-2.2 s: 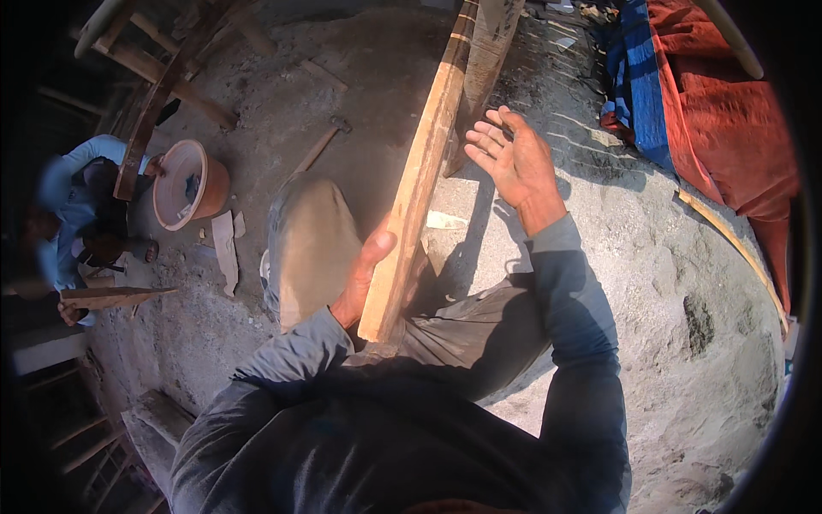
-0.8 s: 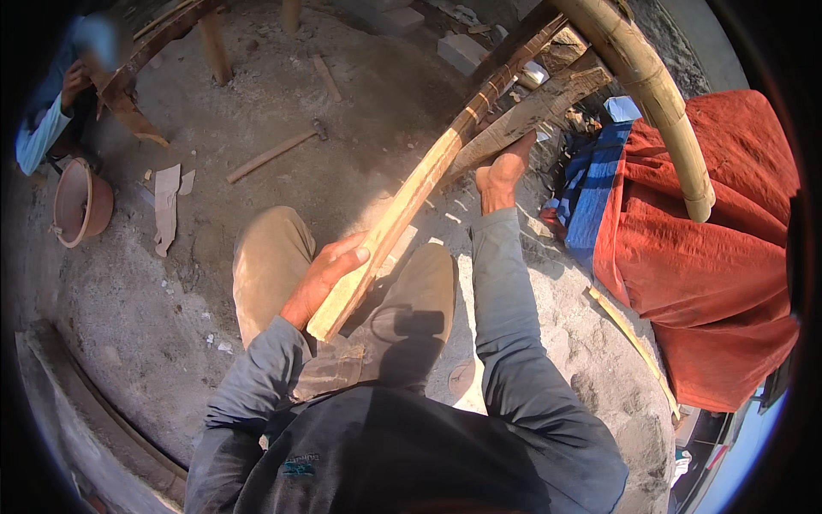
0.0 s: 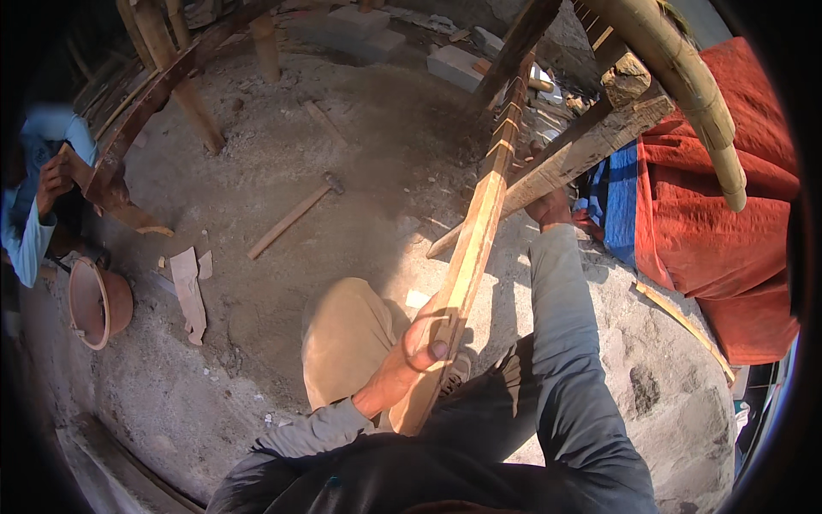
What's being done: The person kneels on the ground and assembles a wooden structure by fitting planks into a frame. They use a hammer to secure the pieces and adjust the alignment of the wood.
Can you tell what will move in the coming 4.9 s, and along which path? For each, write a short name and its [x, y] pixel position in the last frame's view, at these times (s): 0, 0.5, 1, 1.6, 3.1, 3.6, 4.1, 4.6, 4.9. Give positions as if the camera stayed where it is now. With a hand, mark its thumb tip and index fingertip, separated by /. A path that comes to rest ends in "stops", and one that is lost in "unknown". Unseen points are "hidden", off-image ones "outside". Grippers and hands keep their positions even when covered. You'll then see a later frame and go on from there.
long pale wooden plank: [485, 212] [449, 210] [427, 187] [441, 94] [455, 115] [402, 77] [393, 69] [460, 97] [442, 86]
left hand: [440, 343]/[441, 303] [427, 347]/[395, 281] [253, 342]/[260, 267] [273, 96]/[256, 112] [322, 76]/[348, 60] [517, 143]/[513, 134] [521, 140]/[517, 134] [517, 140]/[517, 140] [517, 142]/[519, 141]
right hand: [533, 148]/[518, 148] [505, 120]/[488, 111] [542, 121]/[520, 110] [539, 122]/[521, 107] [595, 174]/[576, 144] [593, 171]/[577, 145] [592, 161]/[575, 141] stops

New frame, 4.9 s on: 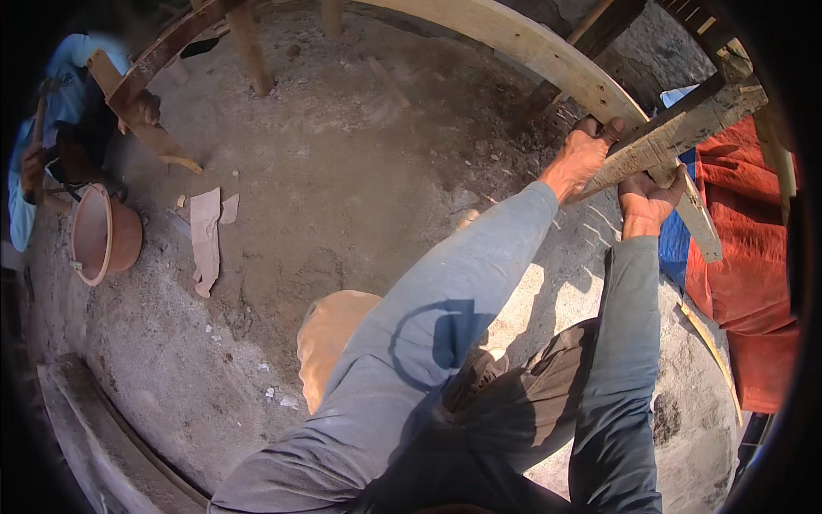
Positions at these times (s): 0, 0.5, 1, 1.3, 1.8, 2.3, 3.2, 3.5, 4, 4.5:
long pale wooden plank: [539, 51] [454, 9] [538, 42] [561, 64] [468, 12] [566, 66] [617, 106] [626, 117] [567, 48] [531, 26]
left hand: [621, 118]/[612, 125] [623, 125]/[615, 124] [629, 122]/[616, 128] [624, 118]/[610, 124] [621, 133]/[614, 129] [617, 130]/[617, 129] [459, 141]/[456, 147] [440, 203]/[439, 201] [403, 183]/[399, 178] [202, 254]/[197, 253]
right hand: [681, 164]/[663, 142] [676, 164]/[659, 146] [686, 164]/[664, 141] [683, 161]/[665, 140] [677, 172]/[662, 155] [681, 164]/[666, 142] [682, 159]/[665, 129] [687, 165]/[671, 136] [686, 161]/[672, 136] [689, 176]/[678, 152]

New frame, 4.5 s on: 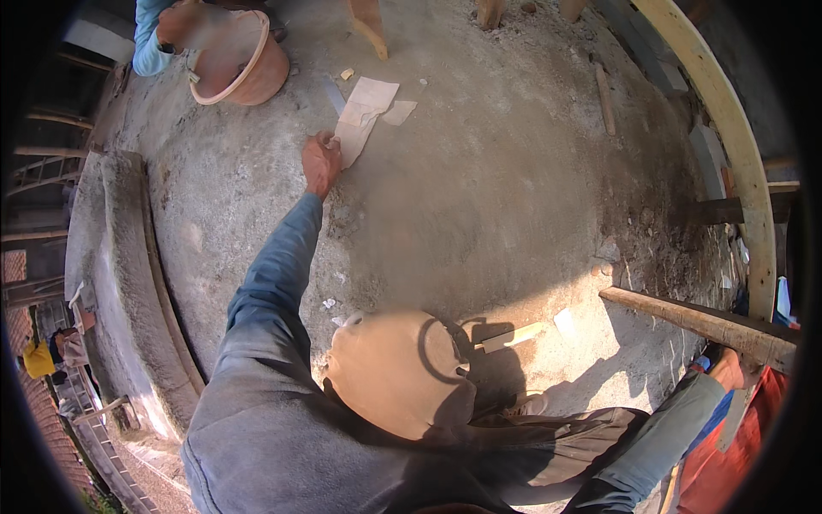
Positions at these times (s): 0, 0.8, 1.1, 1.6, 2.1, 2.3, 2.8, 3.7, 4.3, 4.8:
long pale wooden plank: [738, 141] [715, 123] [734, 166] [740, 179] [745, 206] [742, 190] [732, 172] hidden hidden hidden
left hand: [337, 139]/[331, 135] [336, 169]/[326, 158] [337, 170]/[325, 159] [333, 168]/[319, 158] [337, 165]/[324, 156] [335, 167]/[322, 159] [336, 170]/[324, 162] [342, 174]/[328, 165] [268, 88]/[267, 83] [254, 78]/[249, 77]

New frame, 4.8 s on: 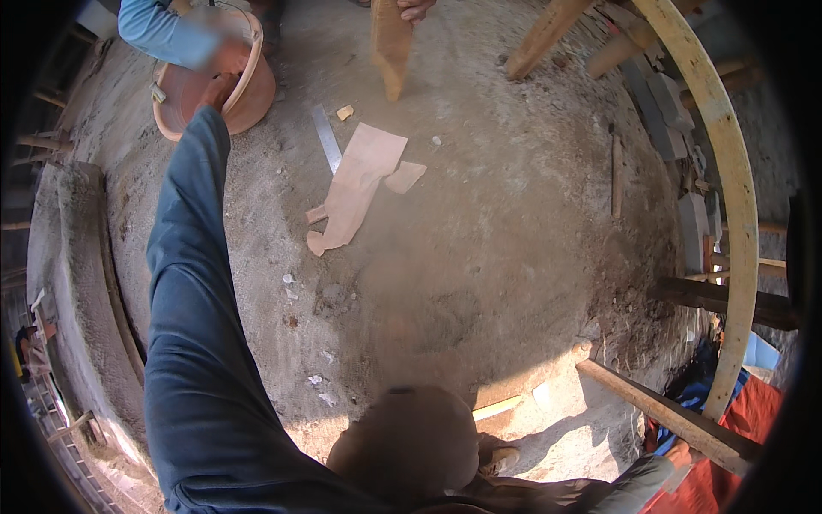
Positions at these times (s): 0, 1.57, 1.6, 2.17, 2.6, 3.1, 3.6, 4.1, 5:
long pale wooden plank: hidden hidden hidden hidden [738, 253] [735, 364] [718, 374] [718, 382] [721, 380]
left hand: [236, 85]/[231, 80] [260, 84]/[255, 78] [249, 82]/[244, 77] [204, 111]/[204, 112] [351, 148]/[348, 130] unknown

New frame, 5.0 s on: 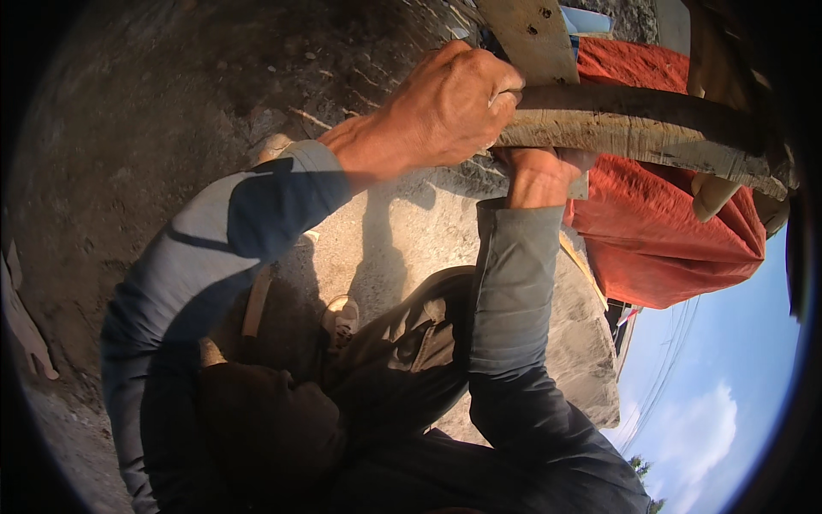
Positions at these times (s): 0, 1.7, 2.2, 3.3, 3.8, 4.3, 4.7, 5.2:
long pale wooden plank: [529, 32] outside outside outside [244, 92] [323, 91] [350, 72] [412, 78]
left hand: [509, 96]/[493, 101] [258, 268]/[257, 264] [222, 212]/[203, 169] unknown
right hand: [600, 112]/[576, 88] [608, 117]/[583, 82] [581, 103]/[566, 66] [561, 49]/[542, 26] outside outside outside outside

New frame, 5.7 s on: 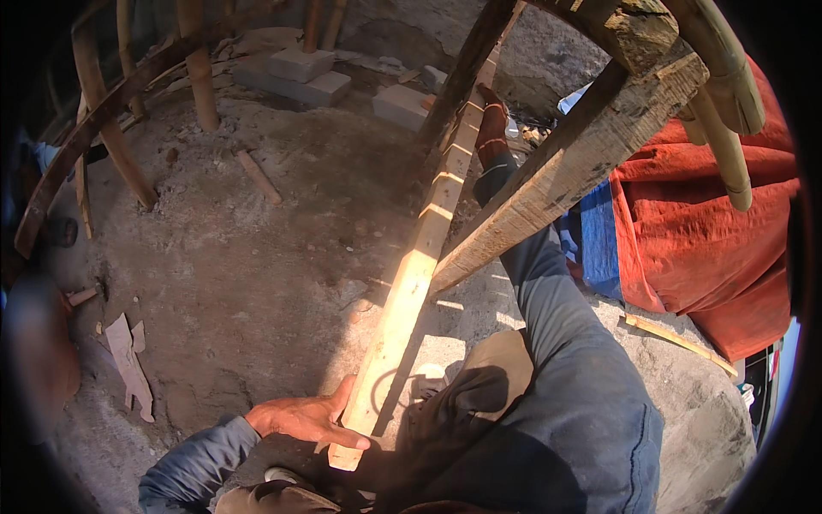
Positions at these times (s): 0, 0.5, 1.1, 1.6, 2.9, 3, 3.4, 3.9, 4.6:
long pale wooden plank: [426, 244] [435, 226] [395, 266] [443, 166] [385, 264] [438, 167] [415, 185] [378, 269] [416, 236]
left hand: [365, 443]/[351, 383] [366, 438]/[368, 373] [340, 416]/[335, 392] [328, 425]/[292, 414] [366, 411]/[345, 392] [363, 413]/[351, 398] [338, 415]/[331, 399] [375, 407]/[348, 388] [302, 436]/[296, 431]
right hand: [485, 85]/[474, 84] [485, 83]/[474, 81] [481, 76]/[473, 69] [477, 76]/[468, 73] [443, 82]/[464, 83] [441, 90]/[465, 90] [432, 95]/[461, 90] [446, 110]/[460, 104] [435, 91]/[444, 90]

